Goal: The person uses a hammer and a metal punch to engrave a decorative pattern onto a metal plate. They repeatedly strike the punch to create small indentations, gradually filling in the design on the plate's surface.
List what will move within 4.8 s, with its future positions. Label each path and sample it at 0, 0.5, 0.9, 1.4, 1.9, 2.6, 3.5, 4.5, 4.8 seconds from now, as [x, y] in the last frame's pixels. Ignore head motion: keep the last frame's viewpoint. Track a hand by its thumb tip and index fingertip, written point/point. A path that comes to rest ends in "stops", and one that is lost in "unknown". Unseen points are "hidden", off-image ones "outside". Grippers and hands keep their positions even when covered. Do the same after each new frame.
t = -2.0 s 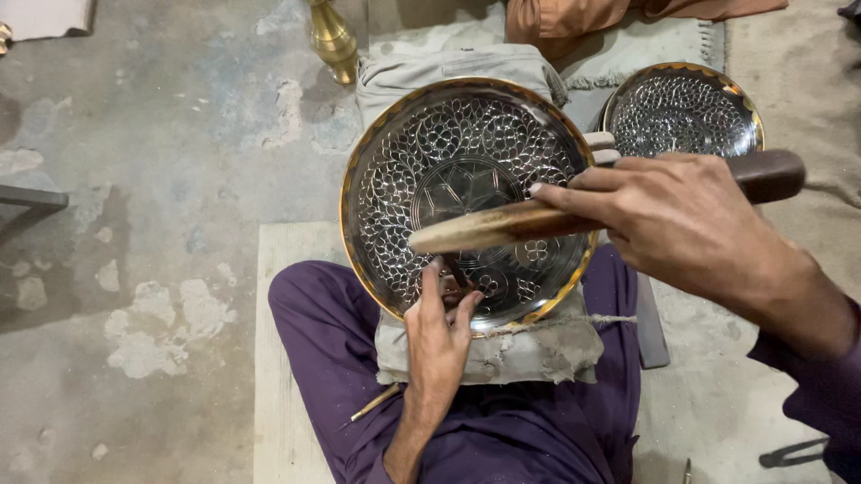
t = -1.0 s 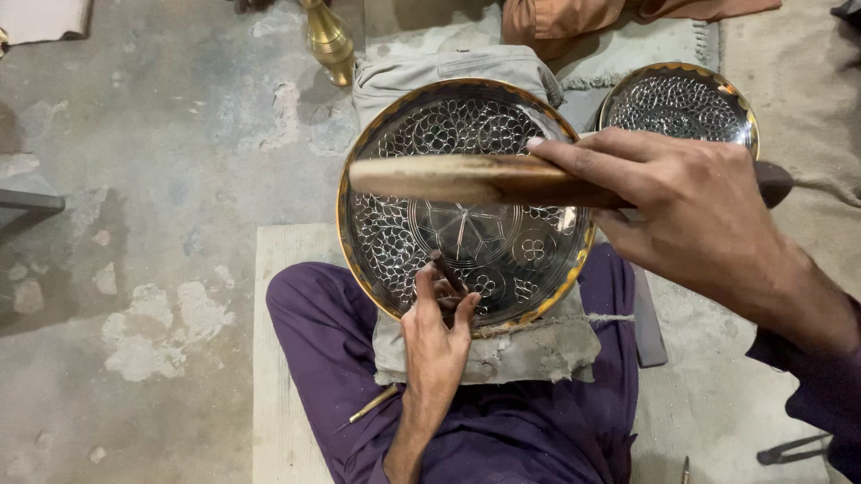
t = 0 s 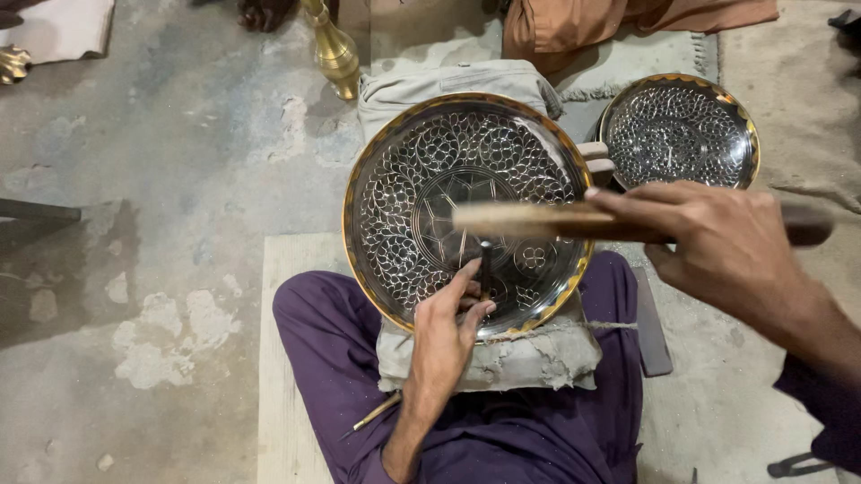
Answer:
wooden mallet stick: [639, 223] [649, 235] [643, 243] [623, 234] [604, 195] [583, 216] [585, 208] [557, 198] [579, 193]
dark metal punch: [484, 265] [479, 269] [482, 273] [474, 270] [472, 272] [469, 272] [458, 274] [474, 275] [489, 268]
left hand: [490, 303]/[477, 256] [485, 305]/[472, 260] [485, 306]/[475, 261] [481, 303]/[469, 259] [486, 301]/[464, 260] [483, 298]/[461, 258] [486, 297]/[456, 262] [488, 300]/[466, 264] [495, 301]/[484, 259]
right hand: [638, 235]/[599, 196] [659, 254]/[612, 208] [650, 262]/[597, 216] [622, 256]/[579, 206] [604, 268]/[607, 194] [584, 244]/[547, 186] [592, 215]/[532, 182] [605, 230]/[560, 191] [621, 243]/[580, 194]

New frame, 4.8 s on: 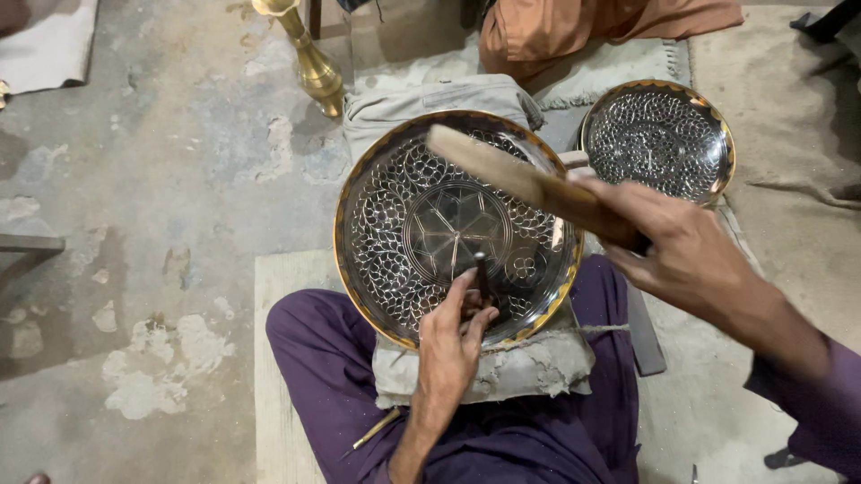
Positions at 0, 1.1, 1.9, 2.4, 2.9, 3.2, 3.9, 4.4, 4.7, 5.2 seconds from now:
wooden mallet stick: [565, 199] [621, 348] [619, 370] [611, 354] [663, 355] [633, 321] [704, 407] [616, 344] [624, 362] [627, 351]
dark metal punch: [482, 277] [529, 315] [535, 331] [529, 317] [525, 303] [536, 311] [539, 341] [537, 330] [541, 338] [542, 327]
left hand: [489, 309]/[476, 268] [507, 330]/[542, 300] [505, 340]/[547, 317] [498, 330]/[537, 303] [507, 328]/[534, 287] [513, 335]/[543, 297] [509, 345]/[549, 326] [513, 340]/[554, 316] [510, 341]/[554, 319] [509, 336]/[549, 310]
right hand: [608, 246]/[566, 201] [628, 383]/[641, 337] [629, 392]/[644, 363] [624, 392]/[636, 345] [587, 376]/[593, 371] [628, 350]/[646, 347] [640, 380]/[654, 370] [643, 387]/[651, 351] [648, 383]/[660, 369] [640, 381]/[649, 357]

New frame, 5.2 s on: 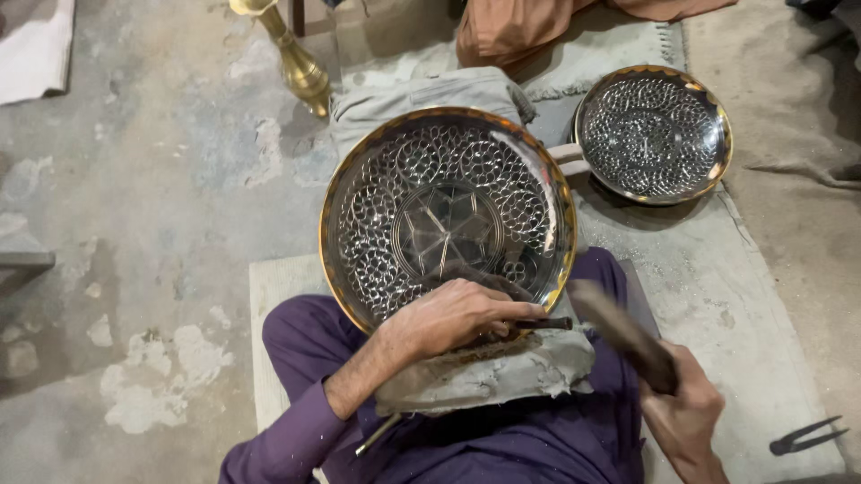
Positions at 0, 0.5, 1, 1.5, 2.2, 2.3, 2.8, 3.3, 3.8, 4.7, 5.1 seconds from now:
wooden mallet stick: [630, 342] [630, 341] [619, 333] [611, 247] [579, 198] [606, 228] [623, 287] [707, 352] [655, 300] [652, 359] [618, 346]
dark metal punch: [542, 324] [534, 318] [514, 295] [470, 272] [483, 281] [487, 280] [517, 295] [512, 278] [529, 295] [545, 336] [542, 326]
left hand: [510, 333]/[549, 306] [504, 336]/[535, 304] [495, 314]/[523, 282] [488, 305]/[467, 263] [490, 312]/[475, 269] [492, 312]/[477, 267] [506, 324]/[522, 282] [505, 312]/[514, 268] [511, 327]/[534, 281] [506, 338]/[546, 320] [512, 334]/[553, 310]
right hand: [643, 371]/[651, 347] [644, 367]/[652, 345] [645, 374]/[647, 338] [629, 297]/[630, 238] [615, 248]/[582, 187] [627, 260]/[591, 191] [649, 315]/[653, 264] [643, 363]/[666, 347] [625, 355]/[638, 343] [646, 379]/[661, 367] [634, 394]/[648, 352]

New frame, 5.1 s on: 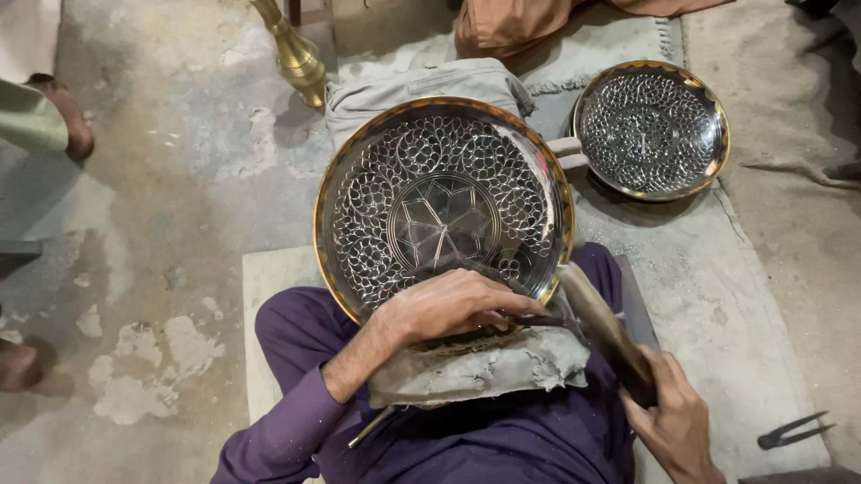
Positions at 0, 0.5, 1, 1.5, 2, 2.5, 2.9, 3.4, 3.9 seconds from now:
wooden mallet stick: [612, 342] [674, 380] [681, 351] [672, 337] [655, 337] [635, 335] [616, 330] [583, 265] [569, 213]
dark metal punch: [537, 320] [541, 331] [541, 319] [532, 310] [527, 308] [526, 311] [492, 275] [457, 272] [456, 275]
left hand: [506, 328]/[548, 305] [502, 334]/[543, 315] [503, 326]/[541, 302] [500, 325]/[529, 294] [497, 324]/[528, 291] [484, 327]/[522, 297] [469, 298]/[496, 266] [476, 301]/[449, 261] [475, 300]/[452, 262]
right hand: [626, 389]/[641, 348] [635, 385]/[659, 362] [632, 379]/[650, 345] [635, 374]/[641, 349] [630, 367]/[641, 334] [623, 361]/[634, 338] [632, 370]/[636, 329] [620, 310]/[611, 251] [585, 219]/[536, 188]

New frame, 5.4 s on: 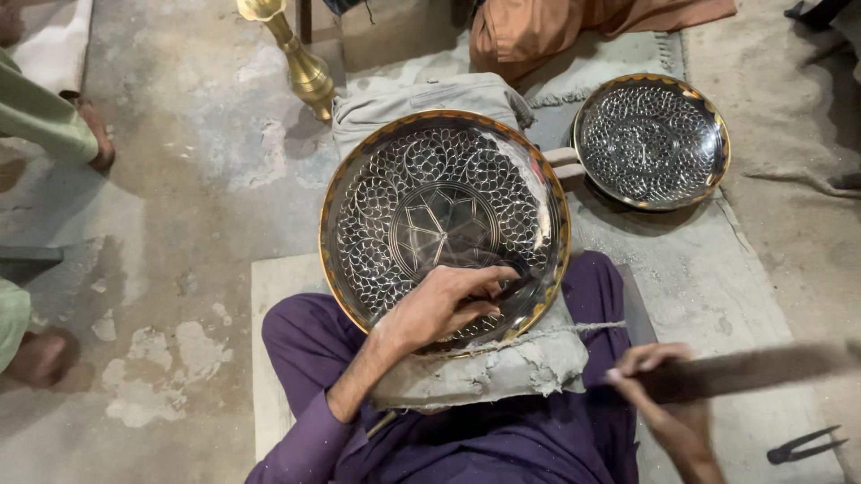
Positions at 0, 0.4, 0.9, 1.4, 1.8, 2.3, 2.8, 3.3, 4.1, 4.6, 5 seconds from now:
wooden mallet stick: [727, 374] [686, 314] [648, 328] [641, 299] [599, 297] [571, 249] [565, 222] [574, 229] [622, 291] [648, 341] [606, 345]
dark metal punch: [511, 286] [532, 311] [524, 301] [507, 287] [501, 287] [448, 277] [449, 281] [462, 276] [509, 286] [521, 306] [509, 307]
left hand: [497, 316]/[517, 272] [499, 321]/[535, 296] [492, 320]/[525, 287] [490, 311]/[508, 274] [481, 309]/[499, 272] [468, 299]/[443, 266] [468, 302]/[442, 271] [475, 304]/[454, 266] [494, 317]/[508, 275] [495, 324]/[523, 291] [489, 324]/[517, 292]
right hand: [614, 379]/[635, 364] [621, 355]/[631, 345] [620, 347]/[638, 329] [629, 326]/[631, 296] [643, 339]/[631, 298] [615, 286]/[601, 228] [574, 223]/[526, 199] [593, 235]/[542, 197] [632, 319]/[632, 273] [632, 362]/[642, 327] [627, 384]/[636, 342]

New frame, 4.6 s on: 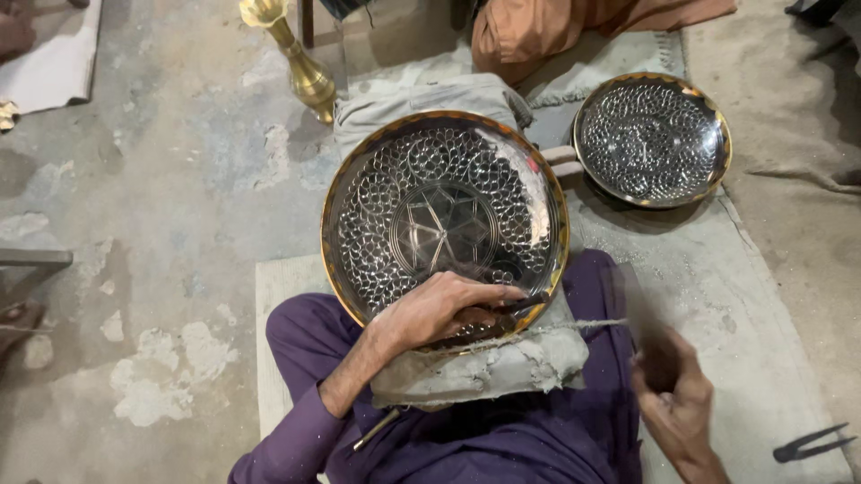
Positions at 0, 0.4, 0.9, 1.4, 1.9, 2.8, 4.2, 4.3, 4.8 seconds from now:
wooden mallet stick: [651, 339] [608, 344] [627, 367] [692, 407] [656, 402] [615, 322] [624, 368] [705, 421] [666, 368]
dark metal punch: [522, 304] [511, 305] [528, 316] [535, 337] [534, 336] [495, 277] [531, 335] [531, 344] [491, 270]
left hand: [497, 322]/[524, 290] [491, 323]/[518, 291] [504, 325]/[538, 301] [497, 339]/[539, 323] [498, 333]/[537, 318] [488, 311]/[492, 268] [498, 341]/[539, 321] [494, 351]/[532, 331] [477, 300]/[487, 256]
right hand: [635, 360]/[644, 325] [630, 382]/[639, 341] [579, 399]/[594, 380] [617, 395]/[639, 382] [614, 398]/[634, 389] [620, 375]/[640, 331] [640, 402]/[649, 370] [641, 398]/[656, 378] [630, 388]/[658, 359]

